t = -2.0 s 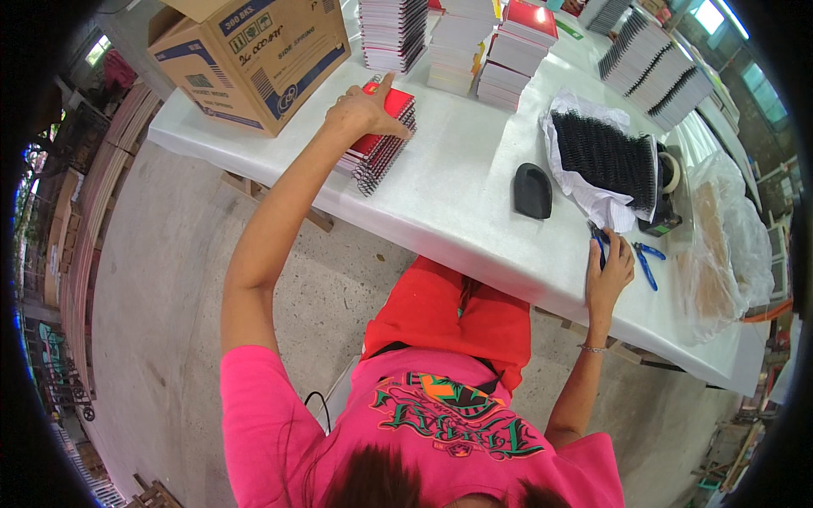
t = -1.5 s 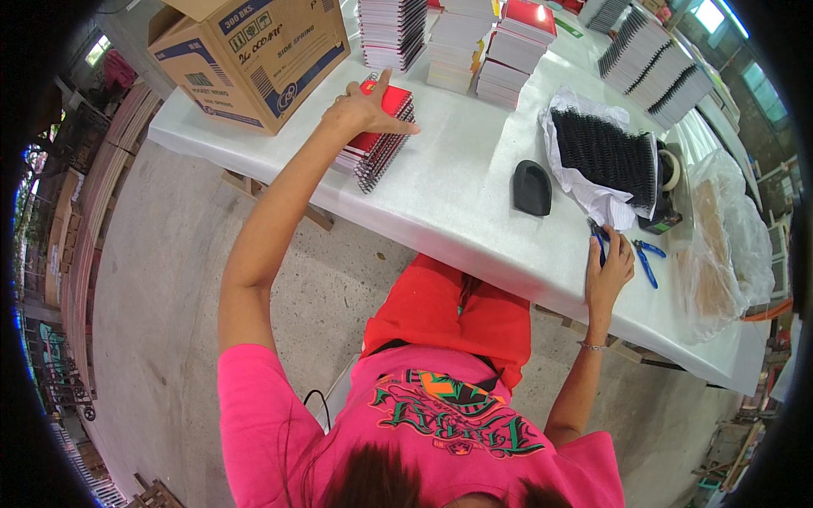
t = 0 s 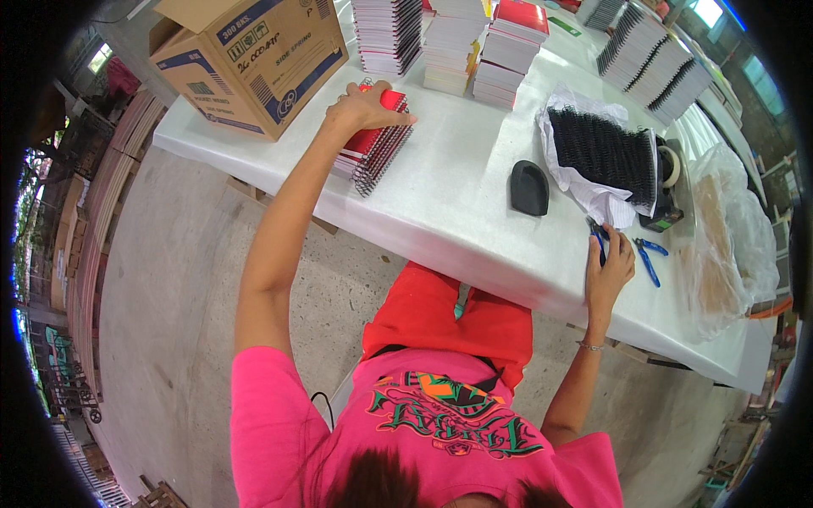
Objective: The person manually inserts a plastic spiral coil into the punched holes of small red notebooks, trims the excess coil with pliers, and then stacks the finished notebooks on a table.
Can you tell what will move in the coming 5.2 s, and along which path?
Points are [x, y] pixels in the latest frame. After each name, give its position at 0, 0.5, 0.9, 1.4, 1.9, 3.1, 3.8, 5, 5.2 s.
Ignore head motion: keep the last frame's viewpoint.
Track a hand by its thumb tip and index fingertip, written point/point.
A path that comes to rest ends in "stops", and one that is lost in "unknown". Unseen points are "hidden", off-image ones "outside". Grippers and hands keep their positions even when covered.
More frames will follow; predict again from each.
left hand: [414, 125]/[381, 84] [414, 136]/[377, 78] [398, 152]/[375, 90] [392, 121]/[349, 75] [341, 179]/[328, 139] [338, 168]/[393, 95] [341, 168]/[396, 104] [338, 157]/[375, 102] [336, 155]/[365, 119]
right hand: [594, 240]/[607, 226] [594, 241]/[607, 227] [620, 205]/[626, 193] [558, 56]/[551, 51] [413, 152]/[417, 123] [393, 94]/[394, 99] [397, 83]/[390, 103] [430, 79]/[404, 96] [413, 88]/[402, 100]

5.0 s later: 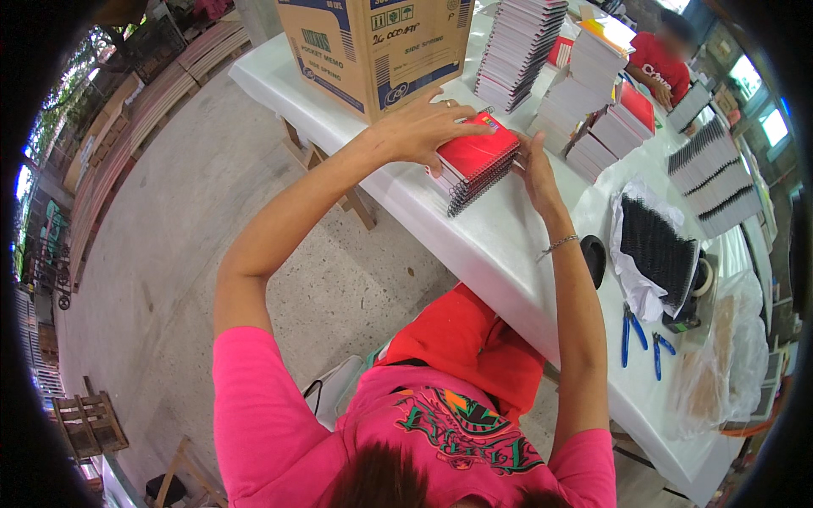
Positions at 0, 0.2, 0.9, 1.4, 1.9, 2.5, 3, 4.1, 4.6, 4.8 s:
small red notebook: [638, 105] [638, 105] [638, 105] [638, 105] [627, 99] [582, 254] [555, 279] [552, 275] stops
black spiral coil: hidden hidden hidden hidden hidden hidden hidden [685, 254] [608, 315] [606, 315]
left hand: [434, 167]/[490, 132] [434, 165]/[473, 143] [437, 159]/[454, 126] [507, 171]/[481, 124] [488, 167]/[462, 124] [563, 257]/[586, 212] [542, 271]/[555, 265] [574, 305]/[562, 277] stops
right hand: [540, 130]/[505, 133] [524, 132]/[503, 136] [667, 135]/[667, 125] [668, 143]/[680, 130] [633, 104]/[629, 122] [591, 262]/[597, 245] [663, 249]/[673, 245] [674, 255]/[673, 237] [596, 310]/[596, 296] [593, 311]/[594, 296]

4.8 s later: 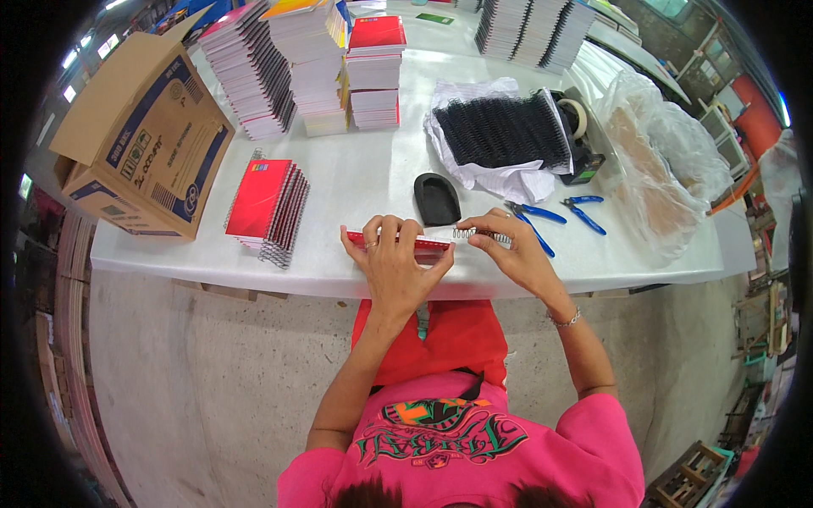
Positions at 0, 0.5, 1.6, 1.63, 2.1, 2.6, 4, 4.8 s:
black spiral coil: [489, 235] [489, 247] [485, 242] [485, 242] [481, 228] [472, 245] [458, 264] [457, 247]
black rounded rubber pad: [437, 199] [437, 199] [437, 199] [437, 199] [437, 199] [438, 198] [456, 204] [456, 195]
left hand: [446, 249]/[416, 239] [446, 248]/[415, 234] [443, 245]/[415, 230] [442, 246]/[415, 230] [417, 240]/[407, 216] [406, 243]/[376, 218] [403, 247]/[376, 209] [397, 236]/[380, 192]
right hand: [472, 242]/[464, 227] [470, 246]/[459, 234] [461, 248]/[461, 236] [460, 251]/[460, 238] [454, 232]/[456, 222] [450, 225]/[435, 196] [459, 236]/[463, 217] [450, 223]/[459, 207]

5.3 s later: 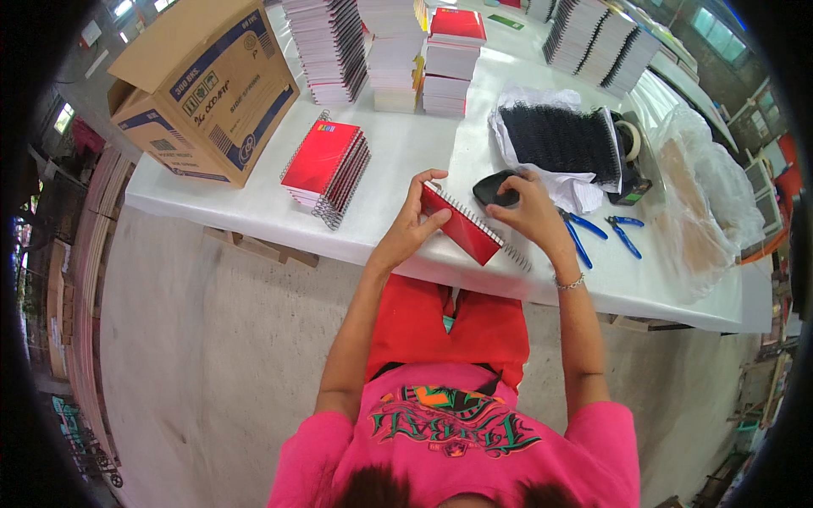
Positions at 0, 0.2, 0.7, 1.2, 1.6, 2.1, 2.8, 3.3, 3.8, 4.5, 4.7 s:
small red notebook: [460, 225] [455, 225] [463, 228] [468, 216] [468, 219] [466, 220] [467, 221] [315, 135] [321, 153] stops
black spiral coil: [490, 232] [476, 232] [481, 225] [484, 205] [479, 210] [475, 210] [466, 212] [288, 117] [299, 141] stops
black rounded rubber pad: [498, 189] [471, 198] [480, 194] [487, 193] stops
blue-handled pliers: [578, 230] [578, 230] [578, 230] [569, 222] [577, 228] [445, 248] [460, 277] [558, 218] [562, 227] stops
left hand: [449, 219]/[442, 176] [445, 217]/[439, 175] [447, 215]/[443, 178] [447, 210]/[441, 195] [445, 213]/[447, 200] [433, 225]/[444, 208] [426, 238]/[444, 213] [284, 135]/[279, 131] [285, 159]/[286, 164] [288, 151]/[295, 148] [335, 142]/[307, 115]
right hand: [491, 210]/[501, 197] [483, 214]/[484, 205] [487, 216]/[486, 206] [557, 224]/[574, 205] [552, 233]/[579, 214] [440, 268]/[461, 235] [463, 259]/[449, 264] [552, 226]/[562, 210] [542, 159]/[541, 153] [494, 102]/[492, 99] [501, 64]/[499, 63]

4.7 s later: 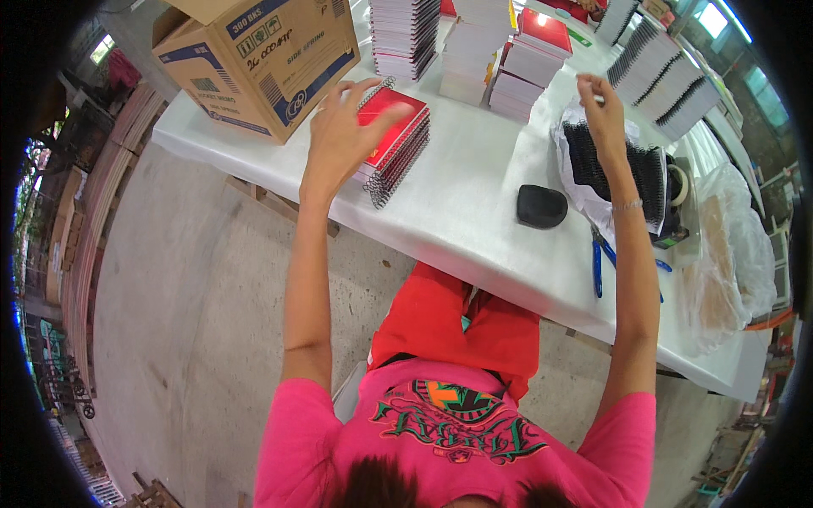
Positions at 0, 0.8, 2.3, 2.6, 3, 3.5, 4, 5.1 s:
small red notebook: [545, 29] [556, 30] [379, 255] [497, 206] [511, 223] [502, 227] [502, 221] [529, 227]
left hand: [399, 118]/[372, 83] [432, 139]/[394, 77] [476, 461]/[537, 442] [489, 234]/[526, 194] [474, 226]/[504, 209] [517, 248]/[508, 220] [529, 250]/[516, 222] [531, 238]/[517, 175]
right hand: [579, 80]/[575, 78] [568, 34]/[572, 45] [415, 204]/[394, 192] [504, 202]/[498, 185] [626, 174]/[628, 167] [633, 173]/[639, 166] [650, 181]/[651, 164] [567, 244]/[569, 234]

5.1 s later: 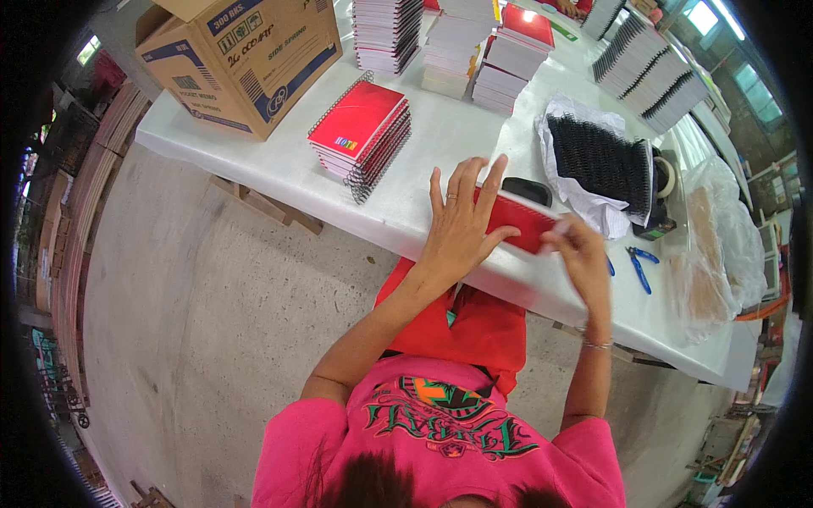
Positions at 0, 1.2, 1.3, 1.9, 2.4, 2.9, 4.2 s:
small red notebook: [516, 220] [425, 270] [472, 217] [580, 168] [479, 202] [472, 199] [467, 198]
black rounded rubber pad: [527, 193] [527, 193] [527, 193] [527, 193] [542, 199] [541, 209] [541, 209]
left hand: [518, 231]/[504, 167] [509, 226]/[528, 185] [508, 228]/[524, 190] [503, 205]/[486, 149] [476, 208]/[502, 197] [484, 205]/[498, 187] [509, 220]/[483, 195]
right hand: [555, 237]/[557, 227] [479, 284]/[454, 259] [515, 250]/[506, 217] [588, 212]/[590, 192] [563, 217]/[552, 191] [625, 161]/[635, 153] [540, 220]/[539, 202]

